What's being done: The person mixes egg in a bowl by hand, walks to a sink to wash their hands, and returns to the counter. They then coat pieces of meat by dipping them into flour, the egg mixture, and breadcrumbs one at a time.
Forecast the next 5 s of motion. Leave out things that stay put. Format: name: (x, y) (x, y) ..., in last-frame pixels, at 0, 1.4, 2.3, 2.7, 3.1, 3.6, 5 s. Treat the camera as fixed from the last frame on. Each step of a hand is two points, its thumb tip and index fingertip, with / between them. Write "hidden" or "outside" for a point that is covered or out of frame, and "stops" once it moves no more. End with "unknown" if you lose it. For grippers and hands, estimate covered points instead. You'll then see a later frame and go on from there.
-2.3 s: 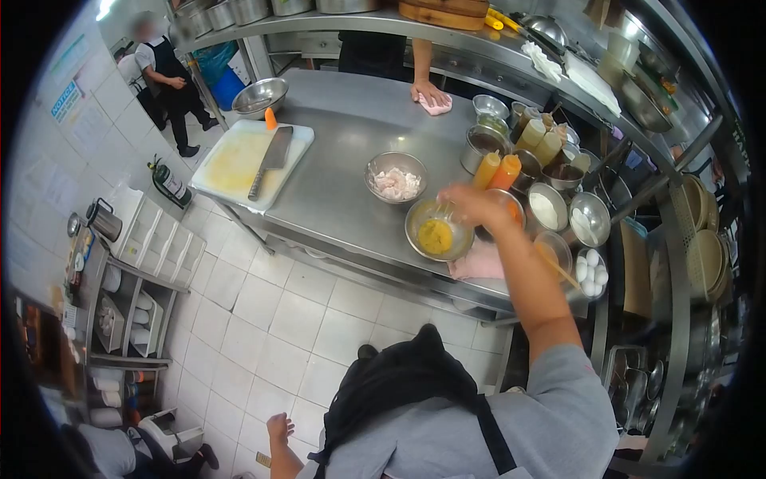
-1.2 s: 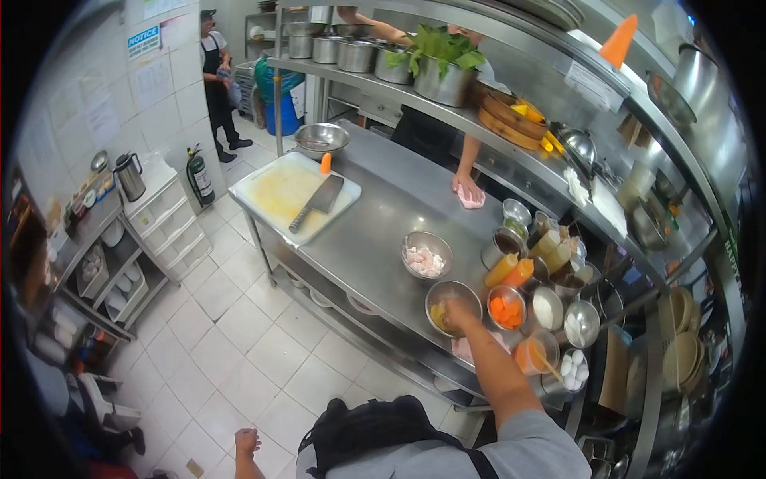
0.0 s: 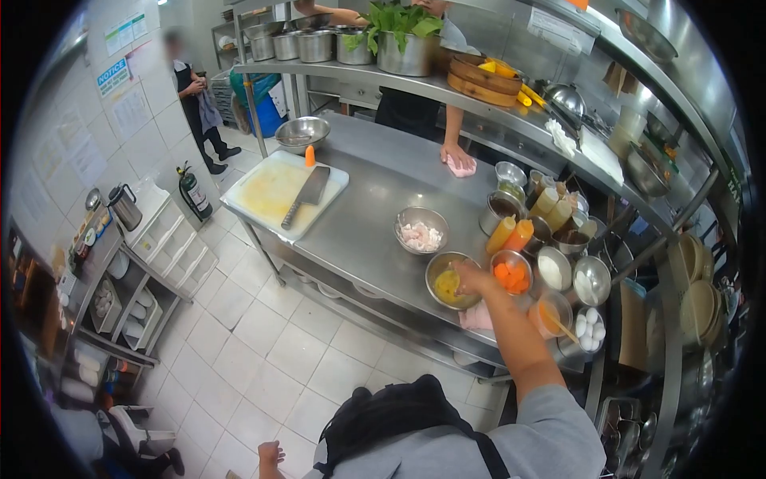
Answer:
left hand: (279, 441)/(280, 443) (276, 431)/(276, 433) (302, 439)/(300, 439) (316, 455)/(312, 452) (296, 456)/(294, 458) (278, 437)/(278, 441) (167, 315)/(168, 314)
right hand: (456, 286)/(453, 266) (466, 272)/(461, 261) (464, 287)/(456, 275) (481, 257)/(475, 249) (503, 247)/(498, 248) (480, 237)/(468, 235) (207, 144)/(194, 147)

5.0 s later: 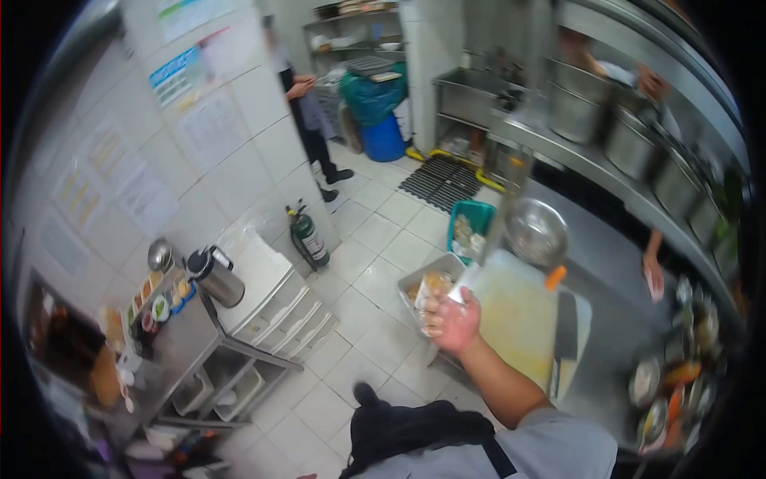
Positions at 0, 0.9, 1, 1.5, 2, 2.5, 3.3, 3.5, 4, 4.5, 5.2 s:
left hand: (325, 460)/(321, 453) (319, 236)/(319, 239) (307, 240)/(306, 239) (347, 182)/(349, 181) (400, 125)/(399, 127) (389, 117)/(388, 123) (476, 59)/(477, 63) (477, 58)/(478, 62) (481, 59)/(488, 64) (484, 69)/(481, 68) (478, 72)/(481, 73)
right hand: (462, 290)/(435, 296) (455, 181)/(441, 172) (459, 161)/(445, 154) (452, 109)/(443, 106) (477, 110)/(471, 104) (475, 63)/(469, 63) (494, 56)/(489, 54) (497, 58)/(490, 55) (496, 67)/(488, 66) (483, 66)/(478, 67) (476, 70)/(478, 70)

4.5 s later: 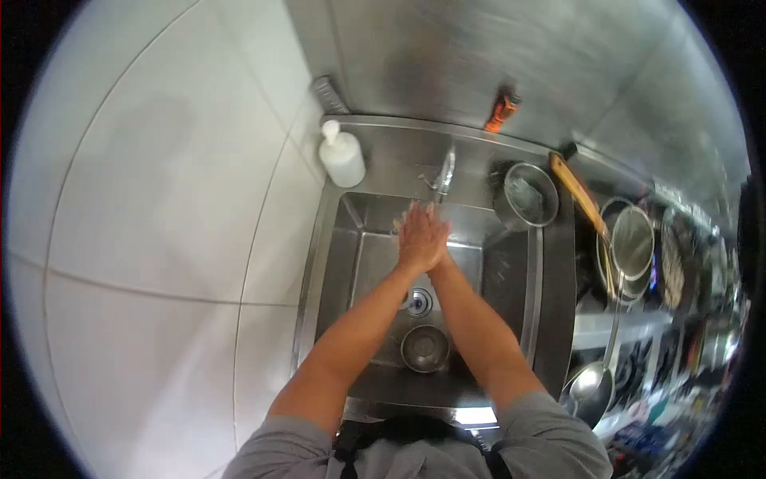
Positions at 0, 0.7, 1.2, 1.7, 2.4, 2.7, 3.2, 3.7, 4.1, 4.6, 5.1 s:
left hand: (446, 230)/(423, 204) (415, 221)/(426, 223) (433, 224)/(411, 216) (440, 217)/(413, 207) (435, 201)/(426, 203) (450, 248)/(448, 225) (351, 414)/(340, 391) outside outside outside outside
right hand: (439, 211)/(410, 204) (415, 249)/(418, 235) (442, 221)/(408, 223) (460, 214)/(420, 210) (417, 244)/(433, 224) (423, 223)/(428, 222) (415, 206)/(410, 192) (435, 278)/(418, 254) (321, 419)/(307, 406) outside outside

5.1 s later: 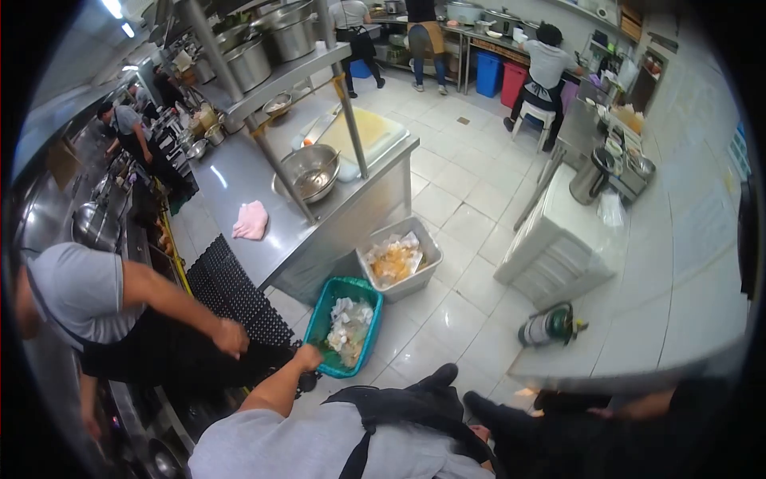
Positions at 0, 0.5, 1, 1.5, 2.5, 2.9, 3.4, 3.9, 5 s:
steel bowl of beaten egg: hidden hidden (282, 89) (282, 89) (282, 89) (282, 89) (284, 91) (286, 92) (308, 96)
left hand: (320, 359)/(316, 361) (371, 330)/(369, 330) (430, 181)/(427, 187) (430, 108)/(428, 111) (313, 67)/(312, 71) (286, 80)/(286, 87) (285, 88)/(285, 91) (291, 86)/(291, 90) (316, 86)/(317, 88)
right hand: (468, 426)/(469, 426) (527, 268)/(527, 269) (515, 178)/(513, 181) (473, 104)/(473, 106) (417, 80)/(419, 82) (379, 78)/(381, 81) (338, 87)/(339, 88) (301, 100)/(303, 101) (301, 98)/(301, 100)

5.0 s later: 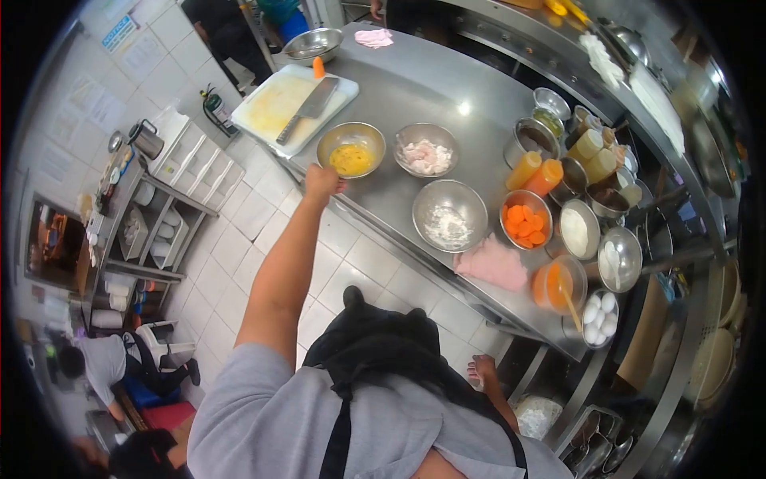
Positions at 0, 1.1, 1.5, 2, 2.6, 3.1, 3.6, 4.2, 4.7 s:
steel pot of breadcrumbs: hidden hidden hidden (267, 187) (267, 187) (267, 187) (288, 191) (240, 215) (366, 186)
white plate: hidden (342, 200) (342, 200) (355, 195) (316, 178) (312, 176) (312, 176) hidden hidden
left hand: (333, 166)/(337, 174) (219, 301)/(223, 305) (247, 323)/(249, 327) (248, 295)/(251, 299) unknown
right hand: (472, 356)/(473, 357) (321, 254)/(327, 257) (313, 219)/(318, 226) (361, 206)/(358, 209) (324, 184)/(324, 184) (345, 197)/(344, 204) (345, 214)/(345, 216) (321, 264)/(317, 270) (401, 215)/(395, 225)

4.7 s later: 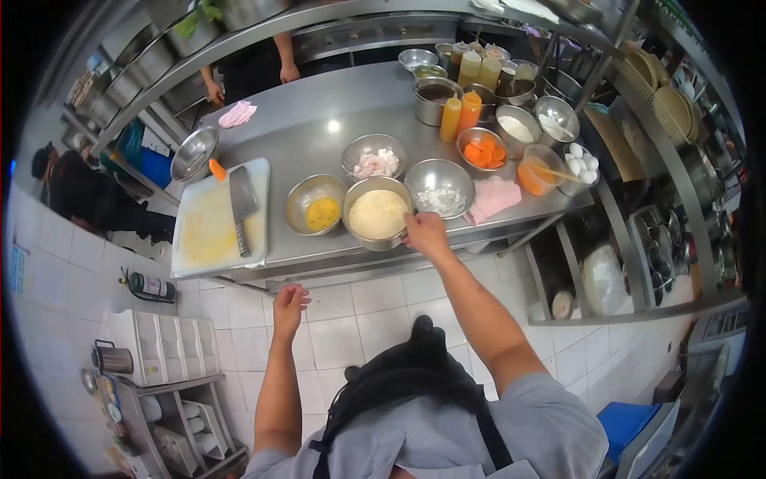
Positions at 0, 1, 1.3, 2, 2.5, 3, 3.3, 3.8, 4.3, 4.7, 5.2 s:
steel bowl of flour: (438, 189) (438, 189) (438, 189) (438, 189) (438, 189) (444, 193) (431, 123) (289, 146) (283, 152) stops
piece of raw meat: hidden hidden hidden (358, 147) (399, 121) (512, 191) (508, 197) (377, 176) (297, 188) (300, 182) (304, 208)
left hand: (298, 289)/(301, 288) (215, 222)/(211, 220) (204, 231)/(198, 228) (202, 239)/(193, 236) (294, 169)/(291, 166) (435, 167)/(432, 163) (399, 113)/(390, 113) (272, 157)/(271, 162) (288, 195)/(289, 193) (210, 202)/(212, 203) (200, 227)/(193, 224)
right hand: (410, 218)/(410, 230) (366, 147)/(369, 144) (368, 159)/(369, 151) (353, 144)/(353, 142) (404, 115)/(398, 114) (520, 189)/(514, 182) (517, 195)/(511, 189) (382, 172)/(378, 167) (298, 186)/(296, 179) (303, 184)/(303, 179) (309, 196)/(308, 189)

